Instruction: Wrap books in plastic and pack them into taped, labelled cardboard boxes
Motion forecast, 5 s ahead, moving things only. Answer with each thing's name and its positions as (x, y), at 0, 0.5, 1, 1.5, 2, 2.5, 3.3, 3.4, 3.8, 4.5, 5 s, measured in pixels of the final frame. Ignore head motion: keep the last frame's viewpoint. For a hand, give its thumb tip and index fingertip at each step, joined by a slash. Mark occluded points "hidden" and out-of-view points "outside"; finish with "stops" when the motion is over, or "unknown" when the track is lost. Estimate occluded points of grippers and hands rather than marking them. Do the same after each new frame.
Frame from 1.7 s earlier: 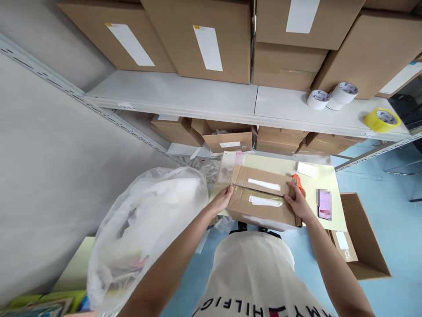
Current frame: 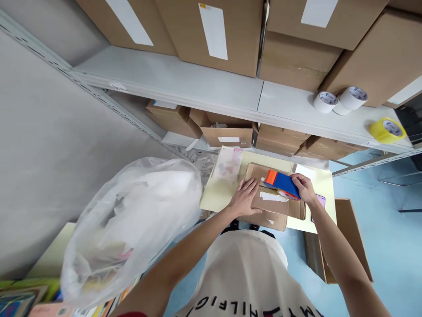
small cardboard box with white labels: (272, 198) (272, 196) (269, 197) (269, 197) (269, 197) (269, 195) (271, 188) (267, 189) (261, 184) stops
blue and orange tape dispenser: (282, 183) (285, 185) (286, 186) (297, 191) (293, 191) (295, 192) (314, 191) (308, 191) (303, 192) (303, 194) (308, 196)
left hand: (262, 212)/(259, 184) (263, 185)/(260, 175) (271, 181)/(270, 185) (230, 173)/(229, 179) (244, 182)/(240, 176) (256, 208)/(265, 175) (245, 204)/(251, 171) (244, 206)/(247, 170) (289, 214)/(291, 183) (291, 217)/(295, 194) (287, 215)/(291, 185)
right hand: (292, 177)/(290, 181) (294, 179)/(292, 181) (294, 182)/(292, 183) (302, 189)/(301, 188) (299, 190)/(297, 189) (301, 189)/(299, 188) (320, 189)/(316, 190) (312, 188)/(308, 188) (307, 189)/(306, 193) (302, 191)/(310, 194) (307, 205)/(306, 203)

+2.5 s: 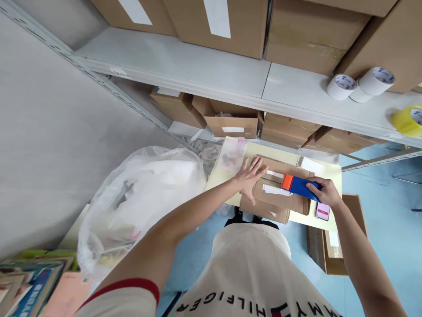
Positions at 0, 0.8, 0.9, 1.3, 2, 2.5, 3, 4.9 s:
small cardboard box with white labels: (272, 188) (274, 180) (270, 181) (265, 176) (267, 175) (266, 173) hidden (263, 184)
blue and orange tape dispenser: (300, 186) (321, 185) (314, 185) (309, 186) (310, 187) (314, 189) (309, 196) (308, 206)
left hand: (259, 200)/(268, 167) (247, 196)/(254, 162) (246, 197)/(250, 161) (292, 207)/(296, 177) (294, 211)/(300, 187) (290, 208)/(296, 178) unknown
right hand: (306, 183)/(304, 182) (327, 184)/(323, 184) (319, 182)/(315, 183) (313, 183)/(312, 187) (308, 185)/(316, 188) (312, 199)/(311, 197) (297, 206)/(301, 195) (301, 186)/(296, 183)

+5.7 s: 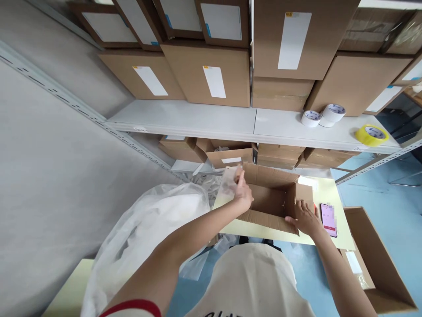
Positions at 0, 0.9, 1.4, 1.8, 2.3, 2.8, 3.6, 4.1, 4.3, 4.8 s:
small cardboard box with white labels: (270, 198) (278, 195) (278, 195) (279, 194) (278, 199) (275, 198) (274, 199) (276, 197) (277, 196) (274, 190)
plastic-wrapped book: (228, 182) (228, 182) (234, 184) (236, 184) (220, 178) (248, 157) (278, 202) (270, 196) stops
left hand: (258, 198)/(258, 189) (256, 215)/(250, 188) (223, 193)/(221, 189) (230, 192)/(224, 188) (206, 192)/(206, 186) (222, 169)/(217, 162) (264, 196)/(270, 192) unknown
right hand: (288, 218)/(296, 202) (265, 216)/(274, 194) (245, 210)/(245, 201) (244, 210)/(244, 203) (245, 214)/(243, 196) (293, 216)/(313, 200) (295, 218)/(305, 201) (323, 206)/(318, 194) (307, 208)/(302, 194) (297, 217)/(293, 206)

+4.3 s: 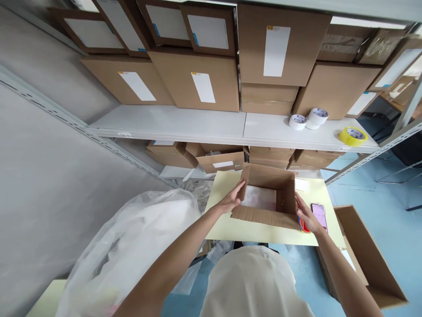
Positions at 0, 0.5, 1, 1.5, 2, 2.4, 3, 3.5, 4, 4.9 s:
small cardboard box with white labels: (267, 197) (265, 192) (256, 196) (256, 196) (258, 196) (256, 197) stops
blue and orange tape dispenser: (304, 225) (304, 225) (304, 225) (304, 225) (304, 214) (302, 200) (261, 186) (263, 187) (263, 186) (272, 190)
left hand: (238, 201)/(244, 181) (237, 209)/(241, 199) (226, 201)/(225, 190) (241, 207)/(242, 189) (242, 217)/(251, 184) (244, 215)/(252, 185) (246, 213)/(250, 186) (250, 182)/(250, 186) (245, 185)/(245, 190) unknown
right hand: (296, 208)/(292, 194) (288, 217)/(284, 207) (278, 193)/(290, 174) (279, 198)/(275, 194) (291, 225)/(299, 215) (307, 210)/(307, 202) (271, 180)/(273, 184) (274, 181)/(276, 185) (273, 182)/(276, 185) (278, 185)/(282, 188)

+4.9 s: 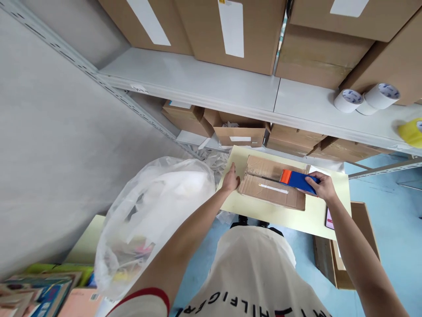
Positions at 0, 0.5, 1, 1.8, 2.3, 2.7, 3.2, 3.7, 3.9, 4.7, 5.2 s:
small cardboard box with white labels: (274, 183) (274, 181) (275, 179) (277, 179) (277, 178) (275, 177) (271, 176) (268, 178) (268, 181) (262, 183) (279, 180)
blue and orange tape dispenser: (299, 181) (306, 177) (325, 185) (332, 185) (338, 191) (339, 191) (321, 196) (317, 203) (317, 203) (316, 202) (311, 200)
right hand: (304, 176)/(306, 179) (305, 176)/(307, 179) (326, 186)/(333, 193) (327, 186)/(330, 192) (334, 190)/(342, 198) (315, 186)/(314, 189) (315, 207)/(312, 205) (287, 206)/(296, 185) (289, 196)/(290, 183) (304, 195)/(304, 193) (308, 207)/(306, 209)

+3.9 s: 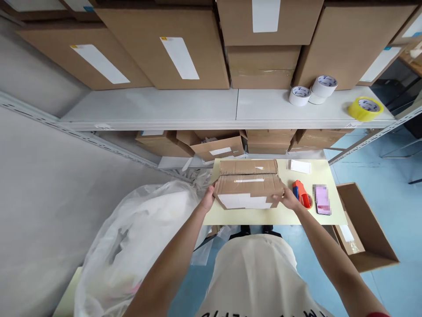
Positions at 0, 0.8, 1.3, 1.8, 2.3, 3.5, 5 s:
small cardboard box with white labels: (248, 185) (246, 188) (259, 182) (264, 191) (264, 191) hidden (257, 188)
blue and orange tape dispenser: (301, 194) (301, 194) (299, 193) (306, 204) (302, 217) (273, 221) (275, 245)
left hand: (213, 181)/(226, 181) (230, 178)/(222, 165) (290, 184)/(289, 178) (314, 189)/(306, 192) (294, 196)/(292, 195) unknown
right hand: (272, 194)/(273, 181) (289, 190)/(290, 188) (297, 201)/(297, 203) (312, 214)/(304, 217) (310, 218)/(297, 224) (276, 220)/(269, 222) (276, 260)/(278, 232)

